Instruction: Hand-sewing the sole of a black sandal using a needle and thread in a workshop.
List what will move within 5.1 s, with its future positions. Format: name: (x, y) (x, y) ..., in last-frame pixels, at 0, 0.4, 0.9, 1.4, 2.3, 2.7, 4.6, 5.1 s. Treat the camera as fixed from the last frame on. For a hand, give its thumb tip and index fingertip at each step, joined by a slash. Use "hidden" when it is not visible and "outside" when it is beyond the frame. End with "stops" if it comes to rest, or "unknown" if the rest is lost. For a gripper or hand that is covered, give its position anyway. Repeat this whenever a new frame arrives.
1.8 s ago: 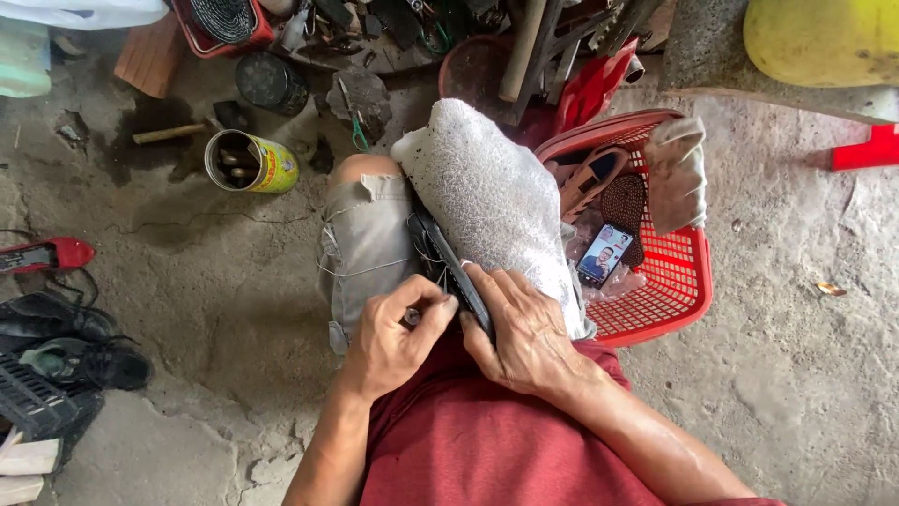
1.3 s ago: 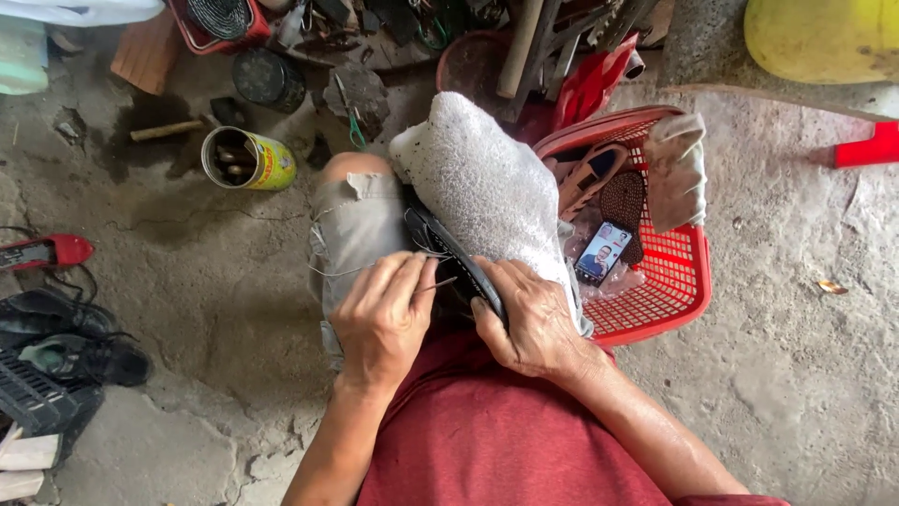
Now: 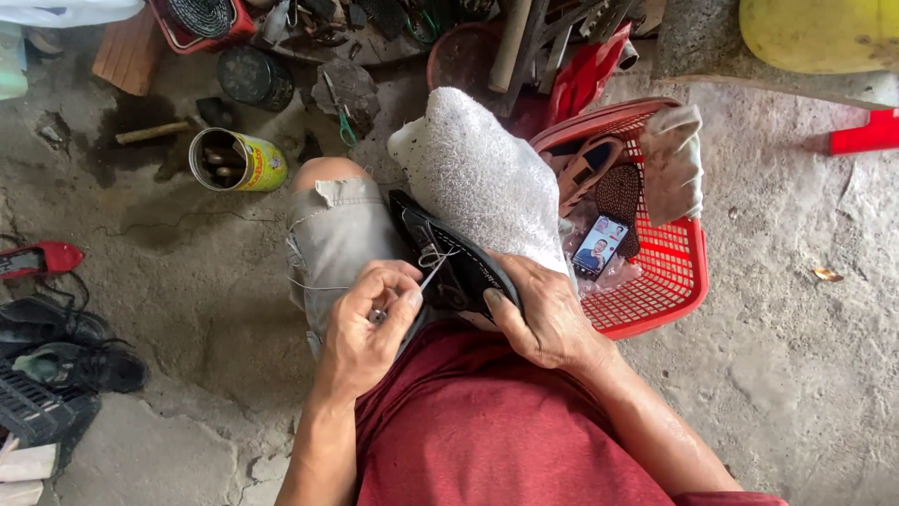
sewing awl needle: (398, 301) (389, 278) (433, 290) (448, 281) (457, 286) (442, 283) hidden hidden
white thread: (426, 274) (424, 269) (374, 295) (437, 251) (360, 293) (448, 267) (387, 255) (428, 252)
left hand: (417, 292)/(420, 293) (409, 259)/(412, 261) (473, 296)/(477, 294) (444, 260)/(442, 257) (446, 258)/(448, 216) (452, 293)/(439, 250) (249, 389)/(260, 393) (371, 360)/(374, 355)

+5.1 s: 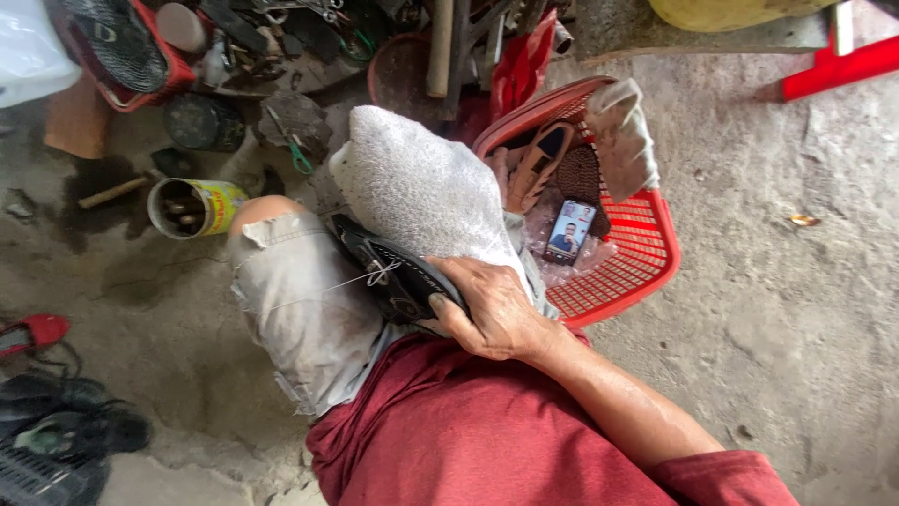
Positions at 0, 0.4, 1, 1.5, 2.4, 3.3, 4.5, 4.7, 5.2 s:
black sandal: (396, 275) (399, 278) (399, 274) (402, 279) (392, 279) (420, 276) stops
sewing awl needle: hidden (374, 299) (384, 338) (361, 335) (348, 339) (386, 287) (420, 284) stops
white thread: (337, 285) (361, 279) (337, 312) (406, 262) (324, 299) (350, 273) stops
left hand: (298, 398)/(298, 393) (369, 285)/(360, 266) (397, 304)/(407, 281) (389, 305)/(397, 280) (377, 312)/(381, 288) (380, 322)/(376, 285) (413, 319)/(426, 273) stops
right hand: (436, 299)/(419, 261) (436, 301)/(420, 262) (447, 304)/(435, 270) (480, 258)/(475, 231) (409, 328)/(409, 267) (475, 289)/(466, 280) (467, 281)/(461, 284) (467, 281)/(461, 286) (463, 284)/(454, 281)

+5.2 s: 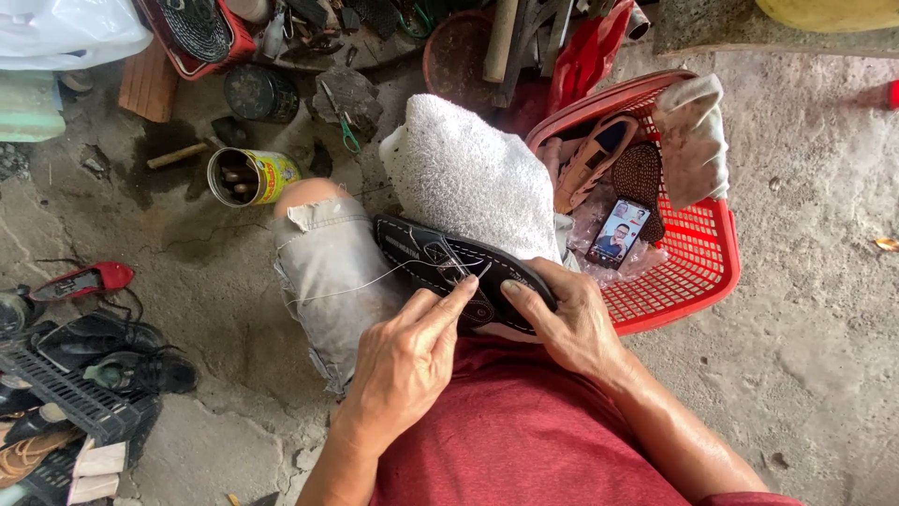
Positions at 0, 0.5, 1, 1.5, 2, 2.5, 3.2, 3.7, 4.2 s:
black sandal: (461, 274) (433, 262) (423, 280) (422, 290) (426, 293) (424, 288) (425, 286) (425, 286) (432, 275)
sewing awl needle: (465, 285) (417, 277) (390, 278) (400, 282) (400, 283) (379, 307) (351, 339) (353, 339) (417, 327)
white thread: (393, 270) (394, 277) (451, 269) (438, 282) (429, 284) (497, 256) (385, 297) stops
left hand: (450, 320)/(471, 274) (390, 302)/(421, 279) (371, 303)/(386, 273) (385, 298)/(394, 281) (387, 301)/(394, 282) (401, 310)/(389, 290) (395, 324)/(375, 336) (396, 313)/(393, 336) (438, 311)/(437, 315)
right hand: (510, 290)/(500, 284) (445, 293)/(450, 263) (457, 303)/(467, 284) (452, 302)/(447, 279) (447, 294)/(436, 274) (454, 308)/(425, 258) (463, 285)/(453, 261) (490, 370)/(496, 349) (452, 323)/(451, 272)

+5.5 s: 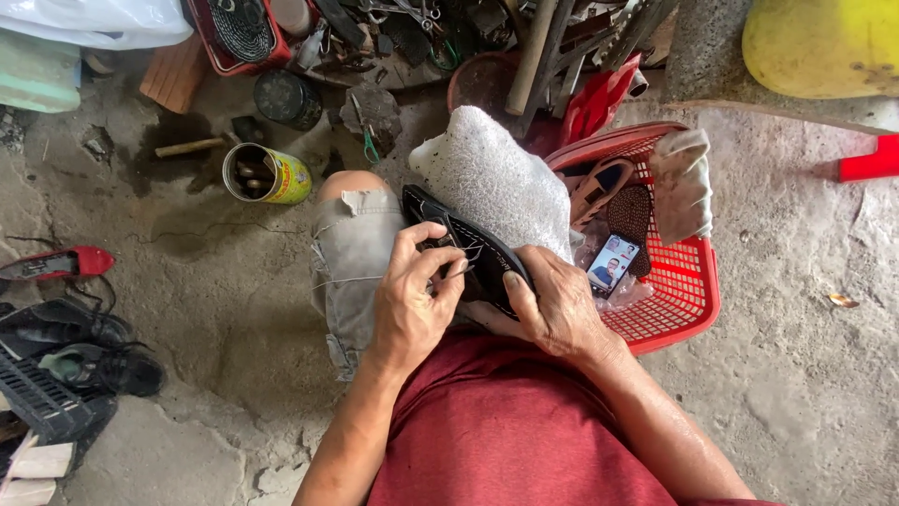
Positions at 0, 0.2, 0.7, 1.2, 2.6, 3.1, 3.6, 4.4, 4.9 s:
black sandal: (471, 253) (472, 253) (473, 252) (471, 253) (469, 250) (461, 257) (456, 254) (450, 267) (448, 264)
sewing awl needle: (447, 278) (460, 274) (446, 267) (450, 272) (466, 275) (231, 341) (428, 298) (437, 324) (444, 331)
white thread: (449, 245) (449, 243) (457, 248) (363, 279) (374, 278) (342, 297) (439, 261) (484, 258) (395, 300)
left hand: (462, 260)/(461, 260) (463, 254)/(462, 251) (455, 257)/(454, 256) (454, 252)/(458, 246) (463, 255)/(462, 256) (206, 344)/(203, 351) (431, 282)/(429, 256) (436, 291)/(444, 274) (442, 297)/(450, 277)
right hand: (508, 275)/(506, 267) (505, 273)/(502, 266) (507, 272)/(503, 264) (503, 273)/(499, 265) (504, 274)/(504, 268) (486, 289)/(487, 269) (467, 295)/(473, 265) (548, 260)/(559, 238) (540, 282)/(527, 317)

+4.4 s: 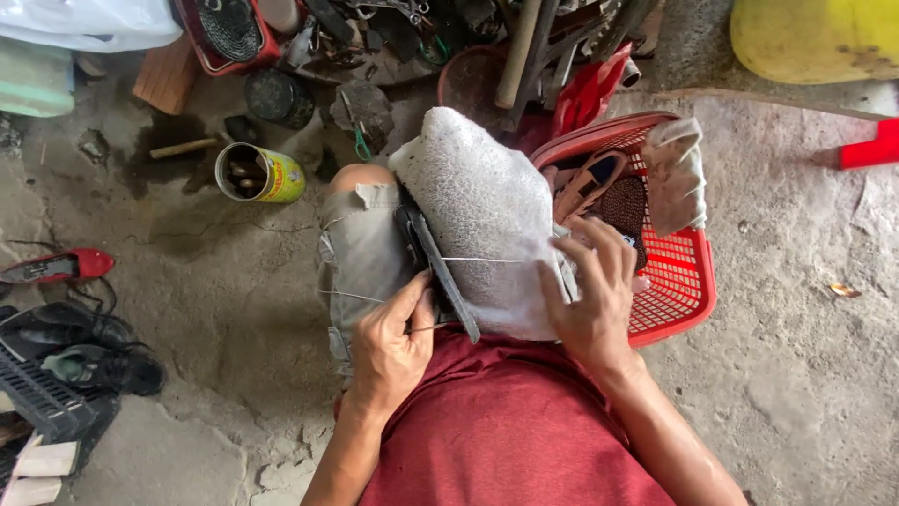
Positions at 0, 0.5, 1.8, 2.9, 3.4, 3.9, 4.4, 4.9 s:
black sandal: (438, 270) (437, 267) (476, 271) (457, 265) (447, 271) (448, 285) (452, 285) (456, 283)
sewing awl needle: (426, 327) (433, 334) (478, 269) (442, 268) (440, 270) (438, 272) (436, 273) (362, 309)
white thread: (471, 260) (380, 305) (420, 251) (402, 256) (463, 264) (457, 266) (463, 267) (419, 278)
left hand: (424, 294)/(432, 276) (430, 300)/(438, 280) (458, 310)/(471, 267) (411, 298)/(442, 270) (408, 292)/(425, 267) (419, 287)/(425, 268) (434, 294)/(431, 270) (400, 316)/(359, 333)
right hand: (538, 261)/(548, 238) (525, 285)/(514, 320) (520, 278)/(519, 274) (472, 287)/(477, 261) (461, 306)/(471, 276) (469, 302)/(469, 283) (479, 280)/(470, 258) (493, 287)/(479, 274)

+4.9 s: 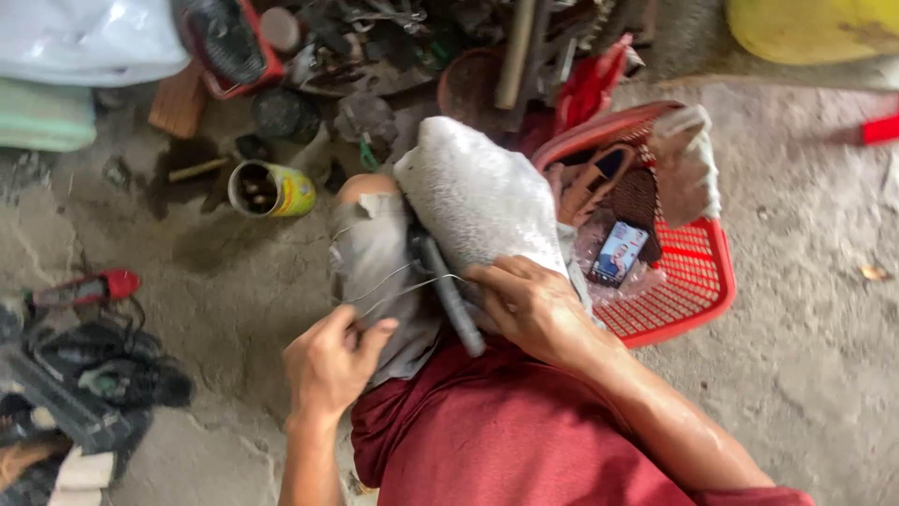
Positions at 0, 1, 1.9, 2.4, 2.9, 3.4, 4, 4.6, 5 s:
sewing awl needle: (360, 320) (405, 327) (427, 291) (330, 342) (408, 303) (439, 323) (443, 333) stops
white thread: (410, 287) (395, 275) (418, 262) (394, 300) (421, 273) (441, 280) (467, 262) (385, 308) (387, 306)
left hand: (396, 325)/(359, 344) (427, 307)/(434, 319) (427, 269)/(425, 264) (321, 347)/(332, 344) (402, 297)/(395, 269) (442, 299)/(444, 277) (447, 305)/(454, 289) stops
right hand: (484, 291)/(469, 279) (445, 344)/(462, 297) (462, 306)/(467, 268) (469, 308)/(475, 266) (465, 306)/(476, 269) (481, 308)/(501, 266) (548, 247)/(550, 220) (551, 281)/(544, 298) (471, 321)/(478, 285)

